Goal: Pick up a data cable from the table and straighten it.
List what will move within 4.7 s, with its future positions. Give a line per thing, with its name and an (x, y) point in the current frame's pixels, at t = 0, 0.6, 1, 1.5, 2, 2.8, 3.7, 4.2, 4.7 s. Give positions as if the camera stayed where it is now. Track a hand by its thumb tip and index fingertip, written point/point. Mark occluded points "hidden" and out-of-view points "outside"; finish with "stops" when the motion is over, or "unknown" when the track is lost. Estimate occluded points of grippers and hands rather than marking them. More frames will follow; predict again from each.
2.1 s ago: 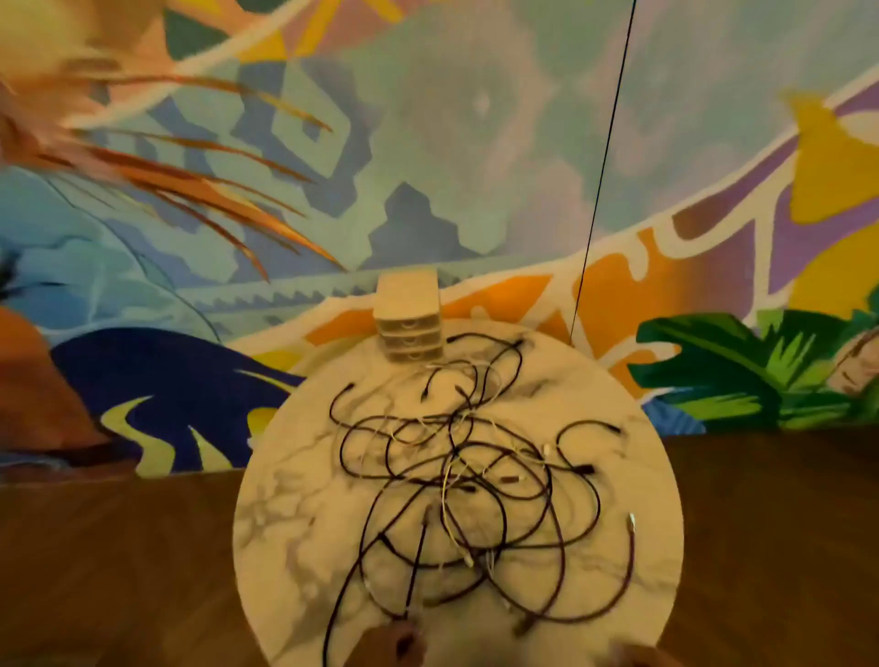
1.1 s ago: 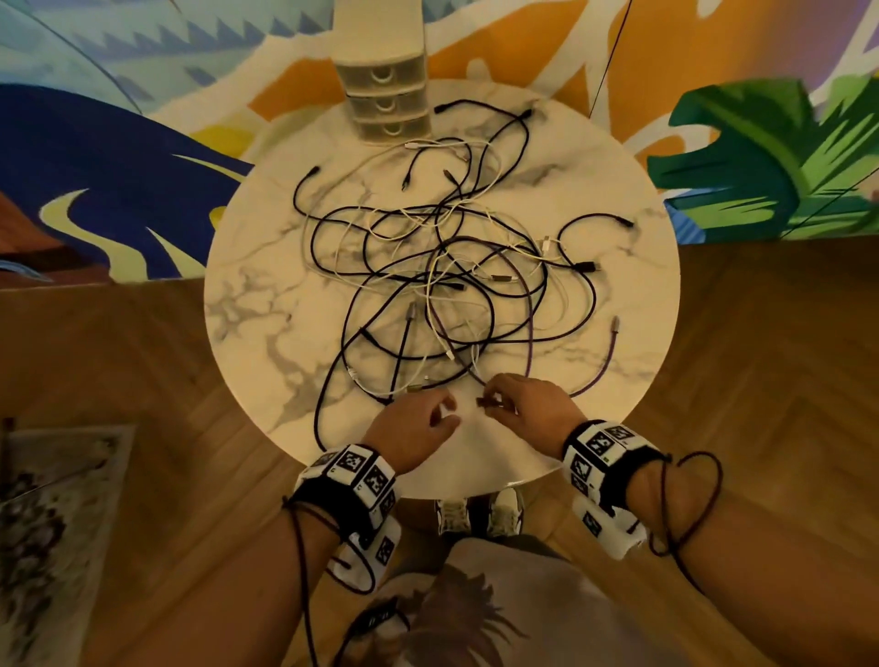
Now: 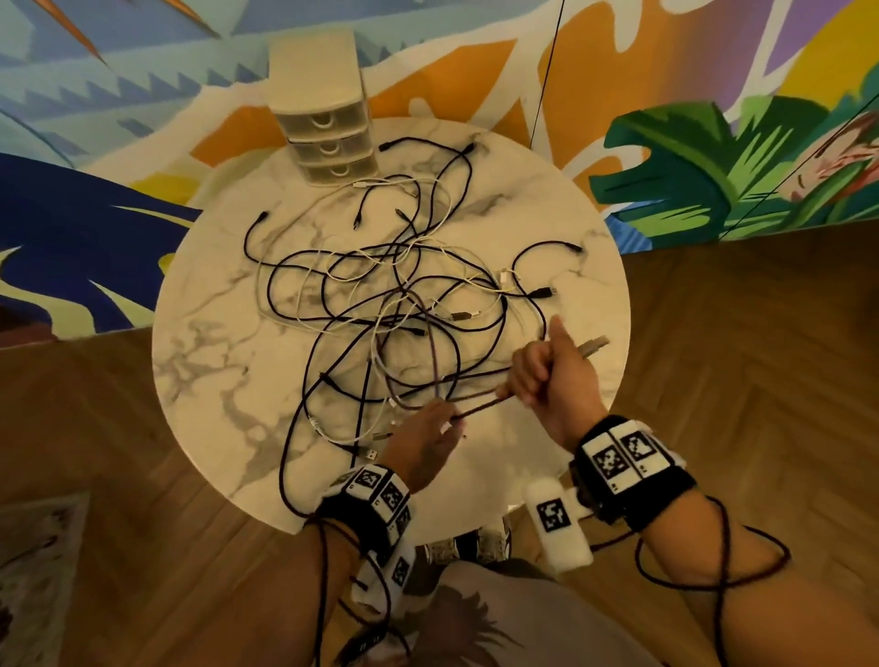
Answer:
purple braided data cable: (481, 406) (483, 331) (512, 311) (531, 328) (508, 316) (463, 324) (694, 376) (813, 373) (874, 349)
left hand: (462, 424)/(465, 428) (502, 376)/(502, 371) (427, 365)/(429, 371) (456, 387)/(456, 384) (396, 346)/(392, 345) (363, 343)/(363, 339) (669, 433)/(657, 391) (764, 369)/(730, 347) outside
right hand: (555, 315)/(541, 376) (498, 330)/(464, 355) (610, 239)/(543, 259) (504, 321)/(467, 350) (615, 271)/(558, 296) (542, 278)/(496, 306) (747, 322)/(710, 360) outside/(865, 341) (807, 335)/(808, 360)

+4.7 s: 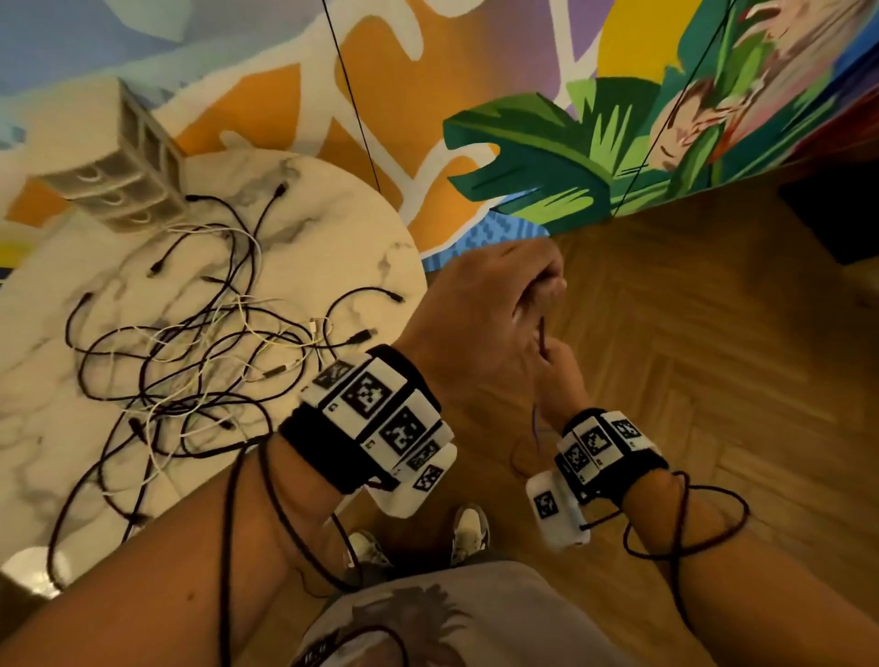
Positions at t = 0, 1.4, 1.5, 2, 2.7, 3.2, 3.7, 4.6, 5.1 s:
purple braided data cable: (541, 344) (565, 342) (517, 405) (455, 417) (355, 394) (332, 398) (417, 416) (390, 361) (371, 323)
black USB data cable: (327, 337) (327, 337) (327, 337) (332, 375) (252, 379) (229, 405) (274, 357) (245, 401) (241, 345)
left hand: (554, 275)/(544, 283) (583, 341)/(578, 329) (550, 323)/(539, 314) (352, 397)/(347, 404) (291, 411)/(293, 421) (277, 349)/(286, 360) (210, 346)/(224, 353) (293, 399)/(298, 404) (225, 380)/(233, 378)
right hand: (521, 331)/(510, 359) (514, 370)/(500, 365) (502, 339)/(494, 366) (455, 339)/(449, 388) (327, 312)/(323, 341) (293, 410)/(310, 432) (394, 342)/(395, 369) (310, 384)/(308, 390) (337, 320)/(358, 343)

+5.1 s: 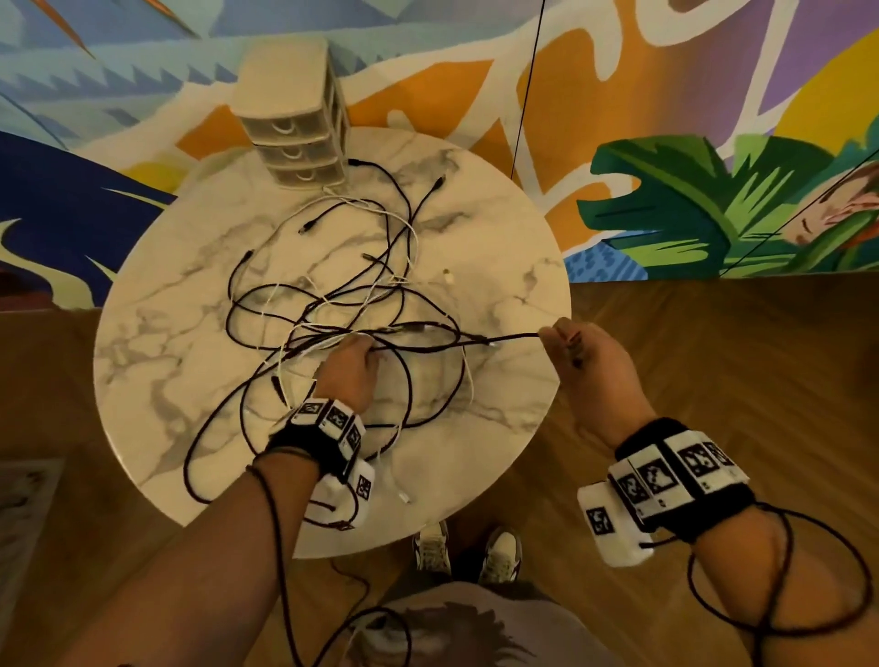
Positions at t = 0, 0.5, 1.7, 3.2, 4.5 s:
purple braided data cable: (575, 347) (551, 364) hidden (486, 396) (560, 389)
black USB data cable: (474, 341) (469, 405) (410, 373) (437, 403) (509, 389)
left hand: (374, 355)/(378, 354) (384, 366)/(385, 366) (398, 368)/(404, 356) (368, 385)/(363, 366) (483, 442)/(493, 421)
right hand: (543, 335)/(549, 361) (535, 363)/(524, 360) (426, 380)/(421, 378) (467, 399)/(487, 425) (535, 322)/(548, 354)

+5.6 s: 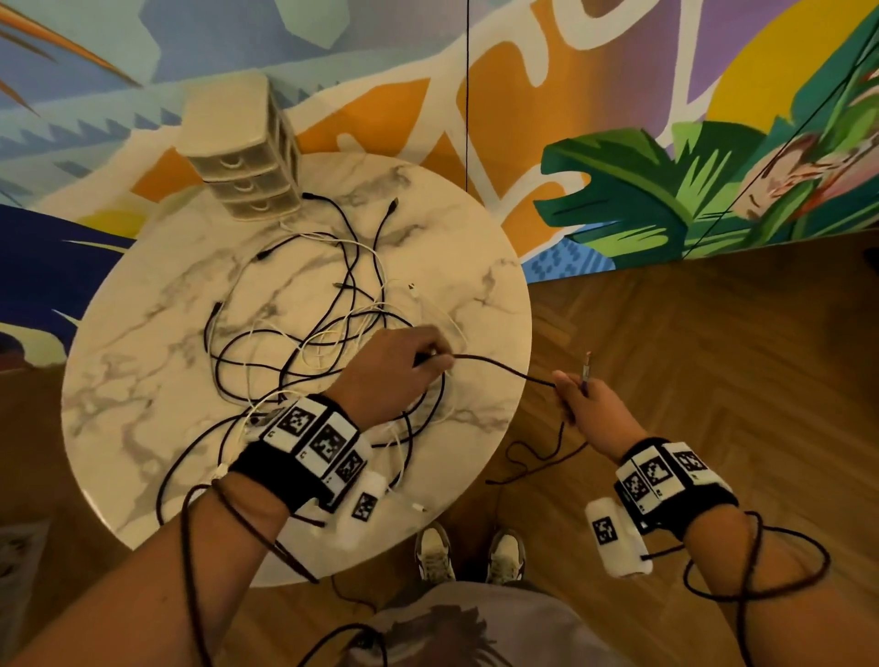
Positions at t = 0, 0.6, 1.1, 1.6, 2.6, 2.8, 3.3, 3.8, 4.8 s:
purple braided data cable: (570, 451) (587, 406) (565, 407) (572, 435) (605, 382) (615, 384) (629, 450) (630, 372) (683, 368)
black USB data cable: (508, 369) (557, 396) (548, 424) (563, 458) (601, 378) (611, 379) (603, 441) (626, 372) (600, 376)
left hand: (450, 354)/(443, 361) (583, 339)/(581, 338) (583, 329)/(585, 329) (611, 370)/(579, 352) (663, 331)/(631, 325) (676, 256)/(618, 265) (646, 350)/(613, 359) (669, 258)/(641, 295) (644, 182)/(629, 227)
right hand: (551, 368)/(557, 408) (568, 350)/(535, 343) (535, 349)/(528, 373) (550, 378)/(557, 348) (584, 391)/(586, 409) (613, 419)/(607, 433) (598, 359)/(599, 396) (589, 409)/(610, 434) (642, 459)/(644, 478)

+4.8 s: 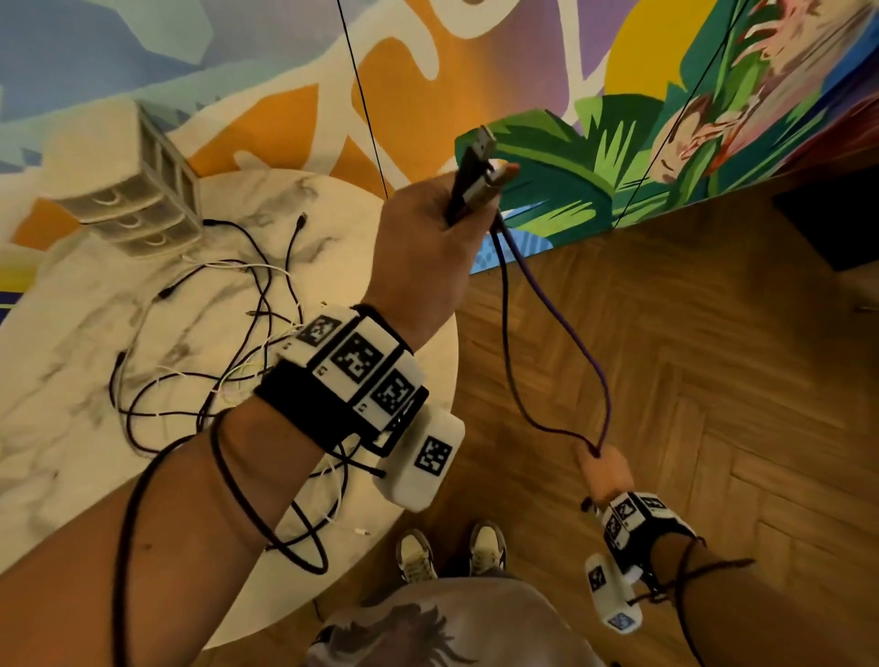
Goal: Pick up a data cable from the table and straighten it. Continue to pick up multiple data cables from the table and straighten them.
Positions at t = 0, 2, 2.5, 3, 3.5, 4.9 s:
purple braided data cable: (584, 351) (469, 447) (510, 496) (464, 491) (453, 475) (416, 443)
black USB data cable: (510, 371) (449, 461) (500, 486) (471, 486) (438, 482) (415, 457)
long black braided data cable: (330, 512) (330, 512) (330, 512) (330, 512) (188, 471) (265, 420)
left hand: (486, 180)/(486, 226) (534, 338)/(501, 350) (511, 362)/(511, 357) (464, 381)/(461, 370) (311, 552)/(310, 531) (308, 493)/(312, 462)

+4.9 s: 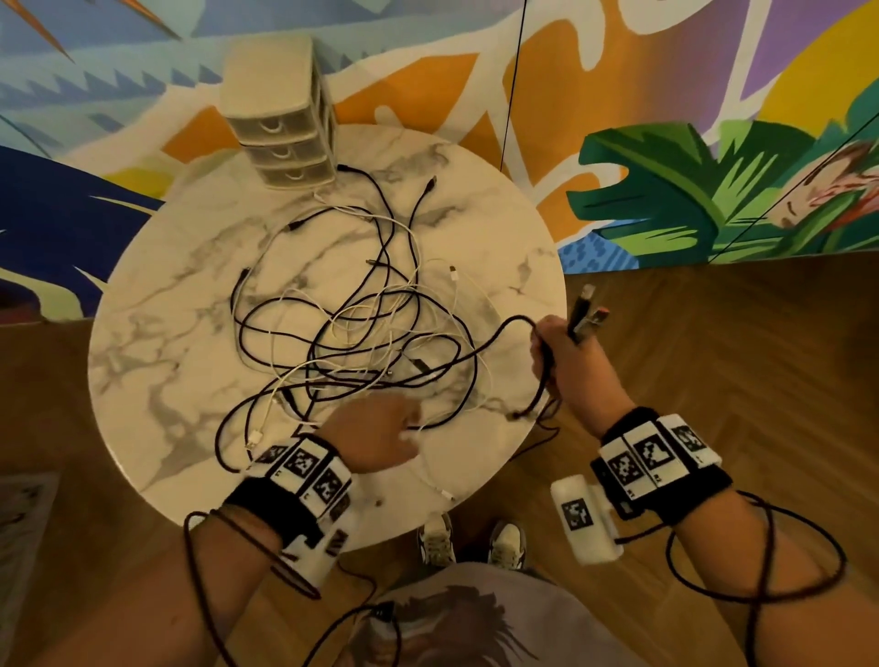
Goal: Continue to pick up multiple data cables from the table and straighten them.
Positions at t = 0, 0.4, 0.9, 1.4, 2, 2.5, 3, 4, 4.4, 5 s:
purple braided data cable: (549, 419) (559, 426) (564, 411) (568, 398) (558, 402) (547, 407) (538, 420) (523, 444) (549, 427) (594, 417)
black USB data cable: (547, 433) (550, 437) (510, 334) (552, 420) (456, 357) (532, 449) (414, 327) (513, 458) (534, 438) (576, 444)
long black braided data cable: (460, 358) (490, 366) (476, 364) (463, 349) (418, 385) (438, 309) (361, 350) (447, 352) (487, 352) (540, 325)
left hand: (417, 440)/(421, 413) (416, 373)/(423, 386) (466, 358)/(460, 360) (347, 379)/(351, 382) (384, 399)/(389, 390) (319, 357)/(320, 358) (329, 358)/(327, 373) (424, 343)/(422, 347) (457, 375)/(458, 359) (473, 317)/(482, 306)
right hand: (541, 319)/(538, 350) (565, 362)/(564, 395) (487, 331)/(480, 362) (570, 313)/(563, 331) (449, 366)/(448, 382) (540, 247)/(538, 298) (389, 330)/(379, 325) (467, 351)/(483, 391) (504, 350)/(515, 391) (558, 328)/(542, 364)

